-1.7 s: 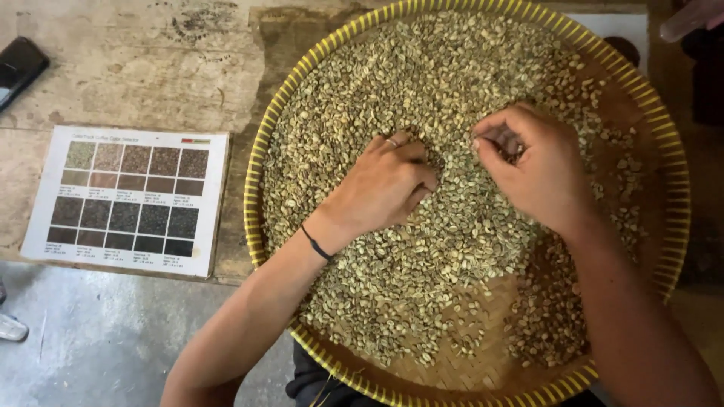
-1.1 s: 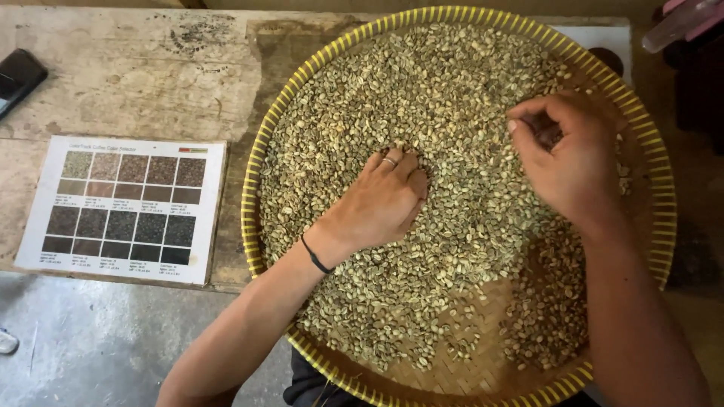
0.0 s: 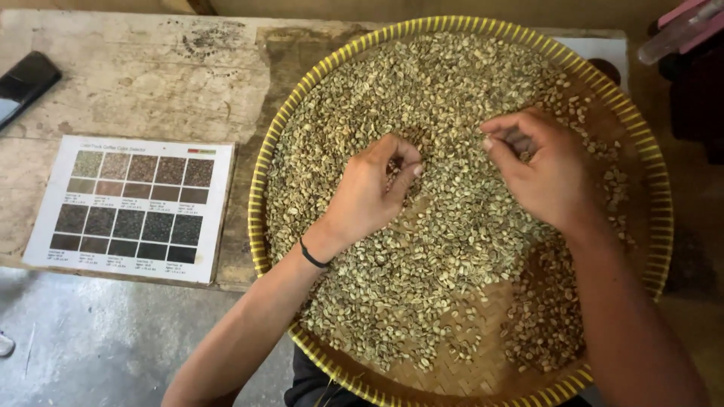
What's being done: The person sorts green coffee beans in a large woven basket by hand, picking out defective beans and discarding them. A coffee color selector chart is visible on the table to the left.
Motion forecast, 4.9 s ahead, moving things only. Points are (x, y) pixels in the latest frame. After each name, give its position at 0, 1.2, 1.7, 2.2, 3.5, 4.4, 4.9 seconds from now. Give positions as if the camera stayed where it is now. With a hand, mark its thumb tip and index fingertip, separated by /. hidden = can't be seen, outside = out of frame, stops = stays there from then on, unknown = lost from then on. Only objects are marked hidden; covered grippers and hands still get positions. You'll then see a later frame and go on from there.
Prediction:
left hand: (417, 169)/(416, 163) (437, 178)/(420, 152) (441, 194)/(445, 190) (454, 177)/(455, 176) (440, 167)/(446, 154) (448, 186)/(452, 177) (449, 167)/(449, 162)
right hand: (494, 147)/(486, 129) (445, 172)/(438, 172) outside outside (463, 168)/(472, 158) (502, 146)/(504, 149) (517, 139)/(514, 147)

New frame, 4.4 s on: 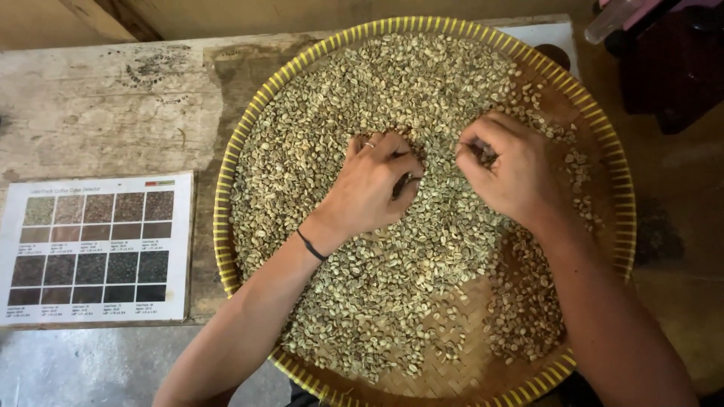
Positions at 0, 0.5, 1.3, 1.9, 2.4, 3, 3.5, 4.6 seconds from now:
left hand: (412, 190)/(414, 182) (409, 172)/(409, 167) (421, 165)/(427, 163) (423, 171)/(426, 169) (434, 191)/(434, 194) (430, 251)/(433, 250) (427, 237)/(440, 229) (424, 245)/(428, 241)
right hand: (458, 145)/(460, 148) (470, 137)/(469, 145) (438, 170)/(435, 152) (432, 170)/(429, 165) (477, 156)/(470, 156) outside unknown

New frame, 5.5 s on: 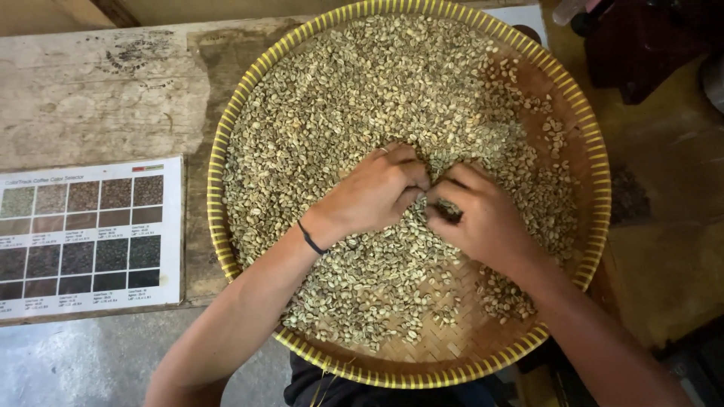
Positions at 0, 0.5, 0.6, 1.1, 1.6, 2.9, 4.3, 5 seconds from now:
defective coffee bean: hidden (446, 179) (449, 180) (485, 206) hidden hidden hidden hidden
left hand: (419, 197)/(424, 193) (440, 183)/(442, 186) (443, 185)/(446, 189) (484, 210)/(479, 210) (471, 226)/(478, 209) (420, 190)/(420, 191) (401, 182)/(402, 184) (399, 186)/(402, 185)
right hand: (431, 208)/(435, 203) (449, 190)/(450, 188) (451, 190)/(453, 187) (504, 207)/(506, 204) outside (451, 206)/(449, 203) (424, 203)/(420, 196) (413, 211)/(413, 208)

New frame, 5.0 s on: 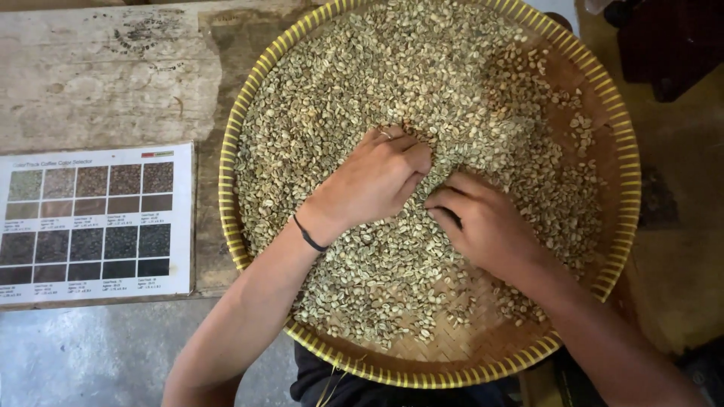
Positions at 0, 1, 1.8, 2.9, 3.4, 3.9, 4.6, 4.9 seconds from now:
small handful of defective coffee beans: hidden hidden hidden hidden hidden hidden (389, 170) (353, 139)
left hand: (417, 183)/(420, 182) (380, 216)/(389, 216) (372, 205)/(378, 208) (414, 183)/(420, 180) (456, 173)/(465, 182) (456, 173)/(465, 182) (401, 132)/(416, 144) (358, 103)/(364, 120)
right hand: (431, 209)/(430, 206) (463, 183)/(455, 176) (470, 179)/(461, 175) (469, 182)/(467, 179) (486, 170)/(476, 180) (475, 177)/(467, 186) (400, 196)/(396, 200) (378, 241)/(381, 246)

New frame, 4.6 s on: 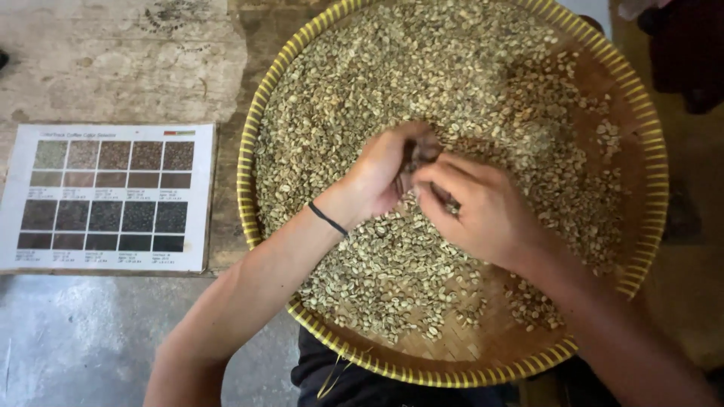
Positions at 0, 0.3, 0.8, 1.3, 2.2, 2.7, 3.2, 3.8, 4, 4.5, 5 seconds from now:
small handful of defective coffee beans: (409, 164) (377, 130) (378, 130) (381, 133) (405, 151) (408, 160) hidden hidden hidden (418, 164) hidden
left hand: (426, 126)/(439, 139) (384, 94)/(389, 111) (384, 95)/(390, 111) (389, 99)/(396, 112) (422, 122)/(439, 139) (417, 121)/(430, 156) (402, 110)/(406, 145) (410, 119)/(414, 148) (412, 118)/(416, 148) (438, 126)/(451, 169) (418, 115)/(422, 160)
right hand: (421, 191)/(416, 194) (394, 235)/(396, 240) (392, 242)/(395, 246) (389, 240)/(394, 243) (435, 177)/(439, 178) (427, 175)/(421, 173) (423, 229)/(422, 228) (416, 230)/(427, 233) (418, 232)/(429, 234) (435, 187)/(439, 185) (436, 173)/(426, 167)

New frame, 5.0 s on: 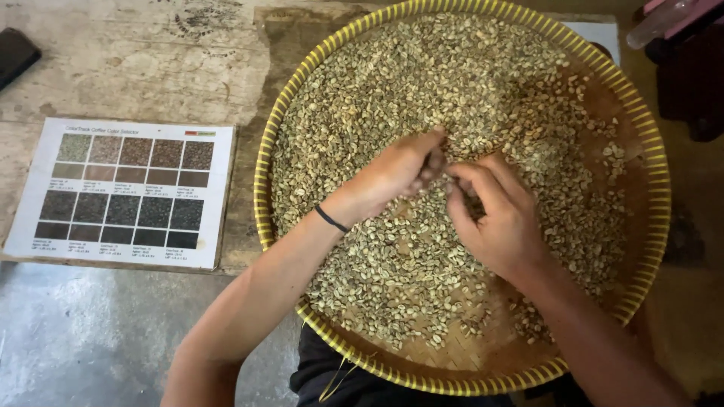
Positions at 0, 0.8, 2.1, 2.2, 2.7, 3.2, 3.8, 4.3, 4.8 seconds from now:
left hand: (437, 129)/(438, 172) (307, 55)/(316, 83) (353, 73)/(360, 110) (355, 74)/(361, 111) (369, 85)/(376, 118) (384, 93)/(389, 125) (397, 91)/(398, 130) (436, 123)/(460, 155) (397, 104)/(393, 133)
right hand: (451, 186)/(442, 180) (409, 206)/(389, 165) (357, 234)/(359, 227) (357, 235)/(361, 227) (392, 223)/(396, 219) (351, 276)/(347, 270) (401, 206)/(388, 204) (435, 169)/(423, 162) (437, 195)/(430, 189)

